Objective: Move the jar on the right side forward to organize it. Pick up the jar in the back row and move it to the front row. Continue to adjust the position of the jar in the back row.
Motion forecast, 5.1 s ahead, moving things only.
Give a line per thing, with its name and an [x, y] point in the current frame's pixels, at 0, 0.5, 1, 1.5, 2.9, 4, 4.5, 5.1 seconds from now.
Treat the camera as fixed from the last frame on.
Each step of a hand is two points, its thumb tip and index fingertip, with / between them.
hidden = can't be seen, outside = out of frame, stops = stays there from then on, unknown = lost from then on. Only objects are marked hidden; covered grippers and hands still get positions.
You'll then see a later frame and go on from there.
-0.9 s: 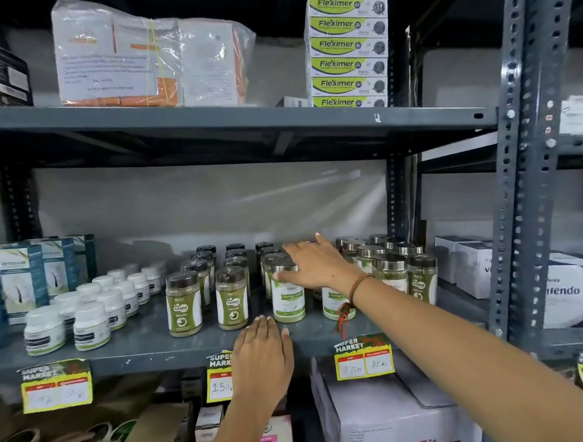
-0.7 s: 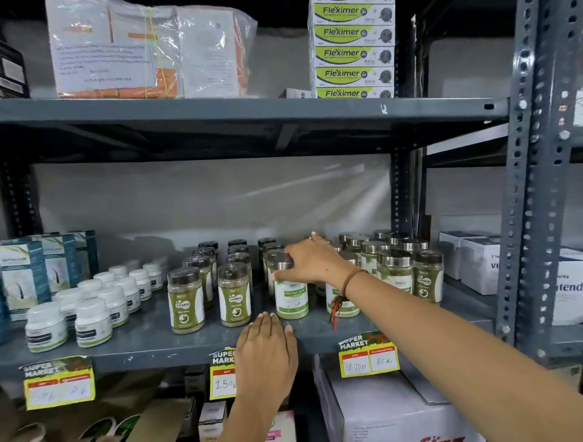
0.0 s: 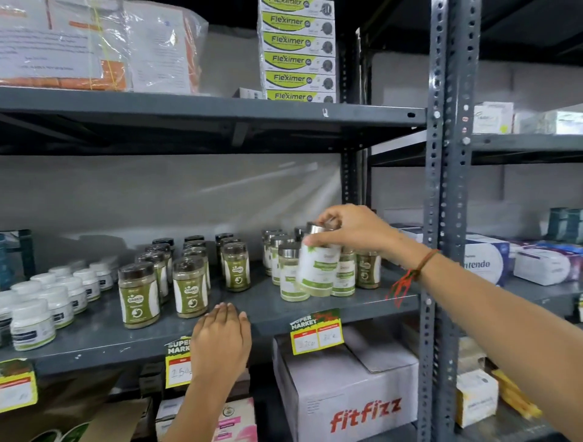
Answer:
silver-lidded jar with white and green label: [319, 261] [397, 264] [396, 266] [394, 263] [394, 263] [394, 263] [394, 267] [379, 264]
dark-lidded jar with olive green label: [368, 266] [368, 266] [368, 266] [367, 263] [246, 273] [240, 279] stops
right hand: [304, 239]/[314, 227] [373, 252]/[392, 238] [371, 253]/[400, 245] [360, 251]/[360, 228] [242, 272]/[234, 243] [305, 238]/[308, 213] [377, 247]/[392, 239] [365, 250]/[374, 238]

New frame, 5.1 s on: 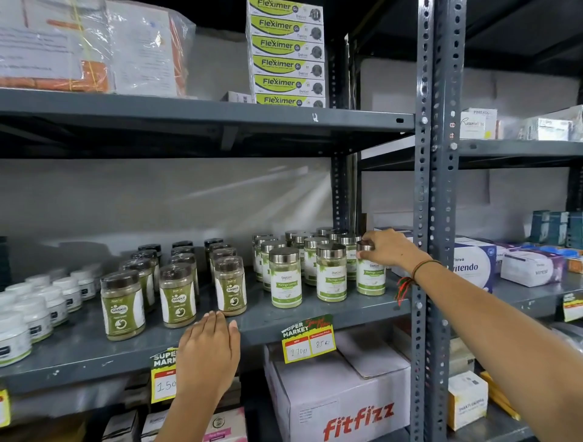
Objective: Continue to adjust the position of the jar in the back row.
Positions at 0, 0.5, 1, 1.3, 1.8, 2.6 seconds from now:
left hand: [231, 328]/[217, 334] [232, 327]/[218, 329] [231, 329]/[216, 335] [231, 328]/[216, 333] [232, 322]/[215, 314] [233, 324]/[213, 315]
right hand: [357, 255]/[365, 242] [342, 239]/[350, 226] [316, 263]/[322, 241] [311, 257]/[320, 232] [227, 275]/[224, 245] [215, 281]/[226, 245]

